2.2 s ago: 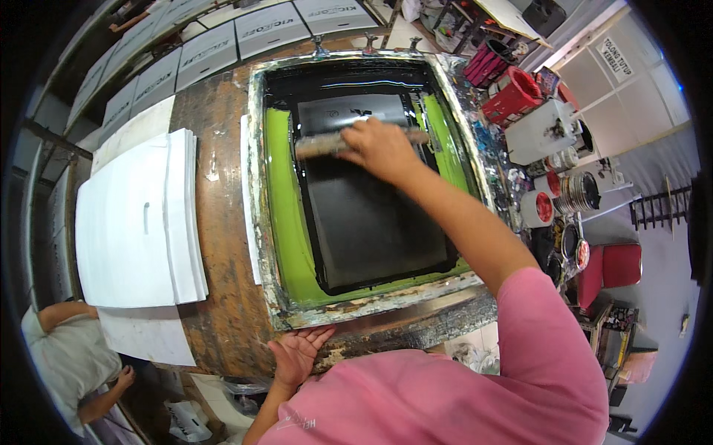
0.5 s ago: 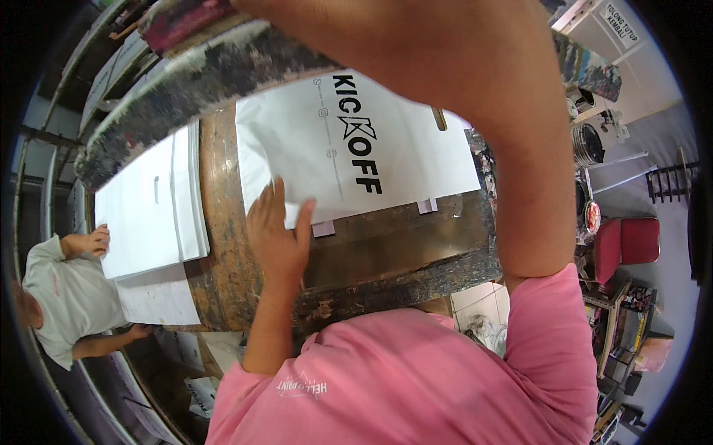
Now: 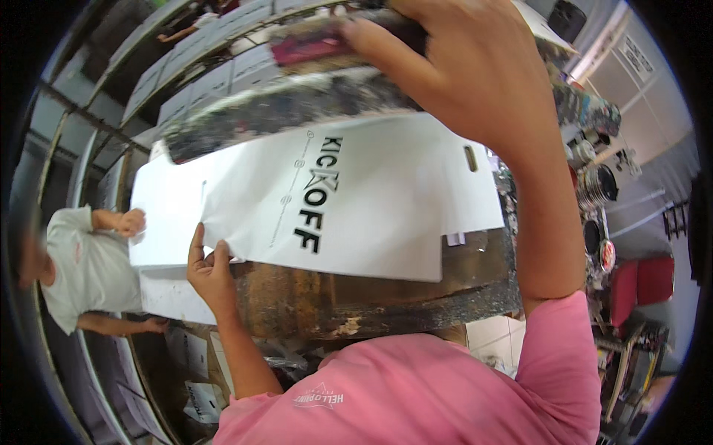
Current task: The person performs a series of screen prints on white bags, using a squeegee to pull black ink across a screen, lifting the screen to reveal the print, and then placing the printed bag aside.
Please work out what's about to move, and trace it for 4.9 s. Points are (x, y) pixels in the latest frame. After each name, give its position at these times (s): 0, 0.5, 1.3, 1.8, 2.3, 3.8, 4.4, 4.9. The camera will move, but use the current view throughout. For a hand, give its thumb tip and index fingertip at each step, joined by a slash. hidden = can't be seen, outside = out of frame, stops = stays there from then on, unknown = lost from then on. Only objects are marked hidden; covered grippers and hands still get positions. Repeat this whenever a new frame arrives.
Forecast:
wooden squeegee: (384, 33) (385, 60) (378, 93) (387, 156) (405, 243) (362, 31) (387, 87) (408, 254)
hinged screen printing frame: (390, 89) (396, 91) (390, 170) (391, 179) (398, 175) (377, 88) (393, 103) (396, 171)
white KICKOFF bag: (323, 198) (202, 244) (176, 239) (176, 239) (176, 239) (176, 239) (176, 239) hidden
white KICKOFF bag: (466, 184) (466, 184) hidden hidden hidden (359, 180) (205, 223) (195, 229)
left hand: (222, 243)/(202, 226) (146, 284)/(124, 273) (287, 284)/(327, 282) (289, 285)/(328, 278) (290, 279)/(328, 269) (264, 215)/(242, 191) (169, 230)/(156, 219) (282, 280)/(327, 268)
right hand: (356, 38)/(415, 44) (361, 60)/(398, 9) (365, 100)/(363, 92) (366, 168)/(376, 153) (382, 256)/(395, 241) (338, 16)/(394, 35) (374, 99)/(394, 36) (384, 268)/(396, 251)

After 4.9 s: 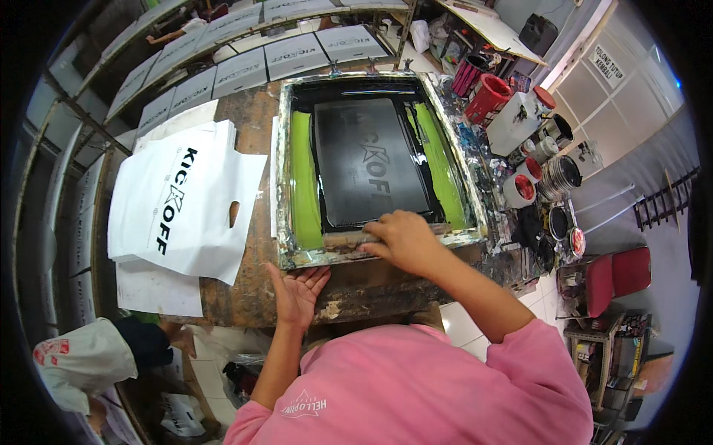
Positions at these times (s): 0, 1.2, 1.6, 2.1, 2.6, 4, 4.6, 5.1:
wooden squeegee: (385, 236) (388, 213) (404, 153) (387, 63) (385, 23) (357, 96) (380, 206) (392, 223)
hinged screen printing frame: (373, 161) (374, 161) (377, 136) (372, 113) (369, 85) (367, 166) (371, 167) (382, 161)
white KICKOFF bag: (357, 176) (357, 176) (357, 176) (357, 176) (325, 171) (179, 207) stops
left hand: (264, 264)/(306, 256) (258, 283)/(299, 266) (246, 254)/(284, 210) (339, 220)/(305, 196) (226, 214)/(209, 195) (265, 282)/(295, 275) (253, 276)/(297, 264) (238, 276)/(284, 253)
right hand: (364, 249)/(375, 234) (363, 220)/(376, 207) (374, 163)/(395, 146) (368, 57)/(398, 54) (366, 16)/(411, 36) (339, 103)/(344, 95) (360, 221)/(369, 206) (368, 235)/(381, 218)

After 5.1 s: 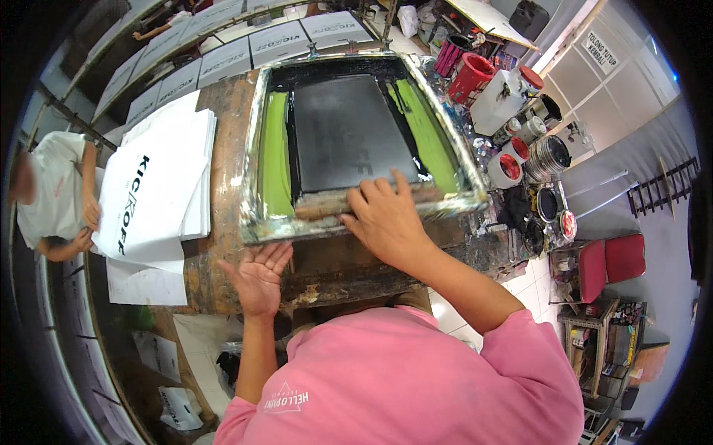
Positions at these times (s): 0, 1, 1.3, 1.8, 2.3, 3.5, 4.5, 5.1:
wooden squeegee: (365, 201) outside (323, 6) (338, 14) (334, 6) (367, 224) (369, 187) (364, 70)
hinged screen printing frame: (354, 139) (318, 53) (324, 59) (335, 59) (332, 54) (348, 140) (347, 132) (341, 82)
white KICKOFF bag: hidden (304, 106) (313, 128) (313, 126) (268, 133) (33, 224) stops
left hand: (214, 262)/(260, 237) (279, 191)/(271, 179) (254, 196)/(245, 191) (256, 163)/(252, 176) (172, 185)/(178, 186) (234, 250)/(280, 247) (238, 273)/(276, 250) (308, 224)/(269, 201)
right hand: (341, 215)/(353, 196) outside/(343, 8) (311, 4)/(351, 16) (315, 17)/(340, 8) (323, 6)/outside (351, 238)/(353, 217) (345, 197)/(356, 182) (327, 80)/(361, 66)

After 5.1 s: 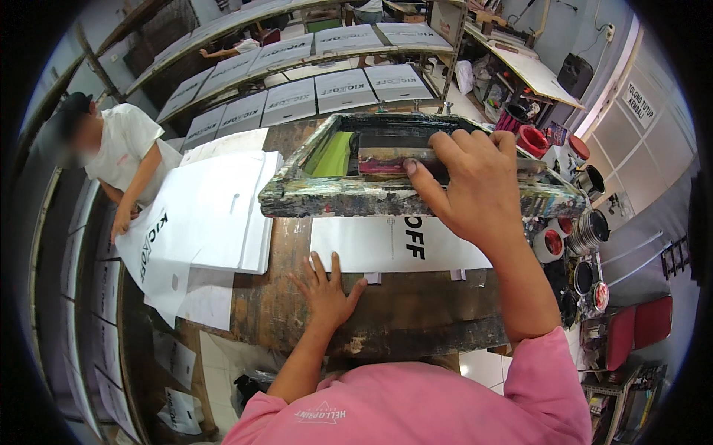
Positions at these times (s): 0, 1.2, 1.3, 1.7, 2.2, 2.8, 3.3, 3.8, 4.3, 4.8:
wooden squeegee: (446, 164) (429, 116) (426, 112) (431, 238) (401, 145) (412, 249) (420, 275) (433, 147) (416, 91) (414, 101)
hinged screen printing frame: (418, 161) (407, 143) (406, 141) (409, 190) (407, 203) (408, 200) (412, 206) (416, 161) (398, 132) (393, 130)
white KICKOFF bag: (399, 239) (246, 241) (223, 239) (220, 225) stops
white KICKOFF bag: hidden (388, 218) (388, 218) (388, 218) (388, 218) (388, 218) (388, 218) (388, 218) (392, 203) (249, 233)
left hand: (363, 280)/(330, 252) (161, 238)/(151, 219) (151, 233)/(138, 218) (276, 291)/(319, 274) (305, 302)/(330, 305) (299, 299)/(333, 296) (295, 295)/(329, 287) (368, 283)/(331, 253) (319, 222)/(304, 199) (163, 238)/(151, 221)
right hand: (413, 168)/(442, 158) (416, 114)/(446, 106) (413, 114)/(442, 96) (423, 245)/(418, 211) (387, 153)/(386, 143) (398, 261)/(400, 242) (402, 280)/(412, 263) (408, 153)/(434, 145) (414, 90)/(432, 78) (411, 105)/(433, 96)

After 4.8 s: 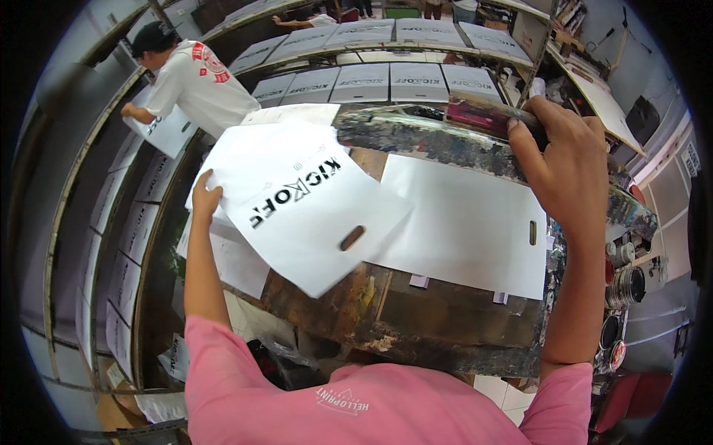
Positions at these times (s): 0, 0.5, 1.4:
wooden squeegee: (518, 120) (478, 281) (471, 166)
hinged screen printing frame: (479, 139) (476, 210) (465, 225)
white KICKOFF bag: (303, 206) (286, 195) (286, 195)
left hand: (214, 193)/(204, 174) (344, 273)/(380, 270) (332, 288)/(369, 292)
right hand: (517, 125)/(535, 120) (458, 288)/(470, 262) (452, 170)/(461, 163)

